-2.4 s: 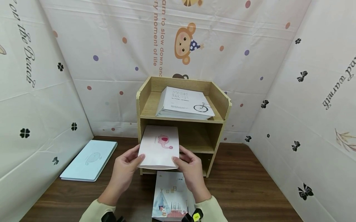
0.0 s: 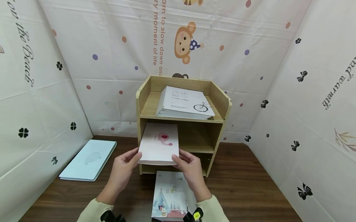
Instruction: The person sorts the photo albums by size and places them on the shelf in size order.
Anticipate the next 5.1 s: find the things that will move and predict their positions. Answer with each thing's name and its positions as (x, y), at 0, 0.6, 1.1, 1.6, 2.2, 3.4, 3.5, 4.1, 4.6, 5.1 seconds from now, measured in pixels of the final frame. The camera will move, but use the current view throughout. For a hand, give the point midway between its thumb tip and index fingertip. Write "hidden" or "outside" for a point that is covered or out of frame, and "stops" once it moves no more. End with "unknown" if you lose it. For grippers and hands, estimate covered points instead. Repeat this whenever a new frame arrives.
pink elephant photo album stack: (159, 142) (159, 143) (159, 141) (160, 139) (160, 137) (161, 135) stops

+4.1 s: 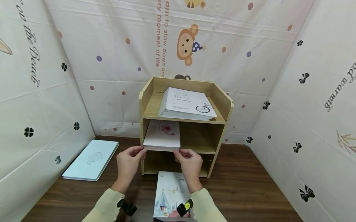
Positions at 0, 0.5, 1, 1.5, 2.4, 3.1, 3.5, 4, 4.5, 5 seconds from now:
left hand: (145, 150) (145, 150) (144, 151) (138, 157) (118, 159) (102, 158) (93, 158) (83, 159) (77, 161) (76, 164)
right hand: (176, 152) (176, 151) (176, 152) (165, 159) (148, 166) (138, 167) (133, 167) (126, 168) (122, 168) (117, 169)

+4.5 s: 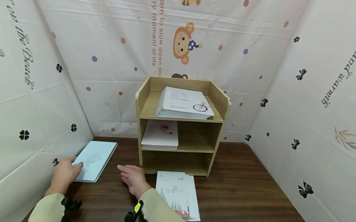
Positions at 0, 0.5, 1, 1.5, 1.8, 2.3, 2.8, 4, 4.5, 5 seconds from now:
left hand: (75, 163) (74, 166) (73, 167) (72, 169) (72, 170) (72, 170) (73, 170) (70, 167) (72, 168) (74, 168)
right hand: (120, 168) (115, 170) (109, 170) (105, 169) (102, 169) (100, 169) (97, 169) (100, 168) (103, 167) (104, 166)

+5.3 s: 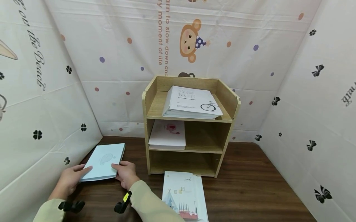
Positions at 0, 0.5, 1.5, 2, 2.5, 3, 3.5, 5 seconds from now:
right hand: (112, 165) (114, 165) (116, 166) (118, 164) (119, 164) (120, 164) (121, 165) (124, 171)

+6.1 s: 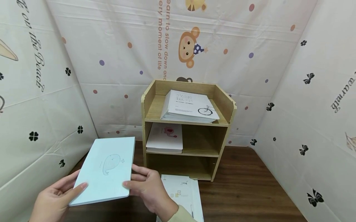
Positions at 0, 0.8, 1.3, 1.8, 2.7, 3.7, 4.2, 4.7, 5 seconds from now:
light blue whale photo album stack: (106, 170) (106, 172) (107, 174) (109, 175) (115, 177) (129, 174) (138, 173) (145, 172) (150, 171)
left hand: (84, 179) (83, 181) (84, 182) (85, 184) (92, 186) (108, 182) (116, 182) (124, 182) (129, 182)
right hand: (125, 177) (128, 181) (129, 184) (131, 186) (137, 185) (151, 184) (159, 183) (167, 183) (172, 183)

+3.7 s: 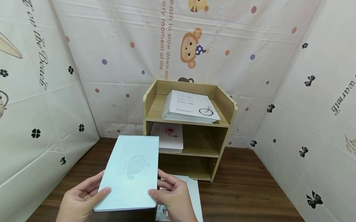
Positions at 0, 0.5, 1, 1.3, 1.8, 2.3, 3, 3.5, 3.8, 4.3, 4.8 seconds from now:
light blue whale photo album stack: (130, 172) (139, 171) (146, 170) (151, 170) (159, 170) (169, 170) (181, 168) (189, 167) (193, 166) (200, 165) (203, 164)
left hand: (109, 180) (117, 180) (125, 180) (130, 181) (138, 181) (150, 180) (163, 178) (172, 176) (177, 175) (184, 173) (188, 171)
right hand: (152, 182) (160, 182) (168, 182) (173, 182) (182, 182) (191, 182) (202, 181) (210, 180) (215, 179) (221, 177) (225, 177)

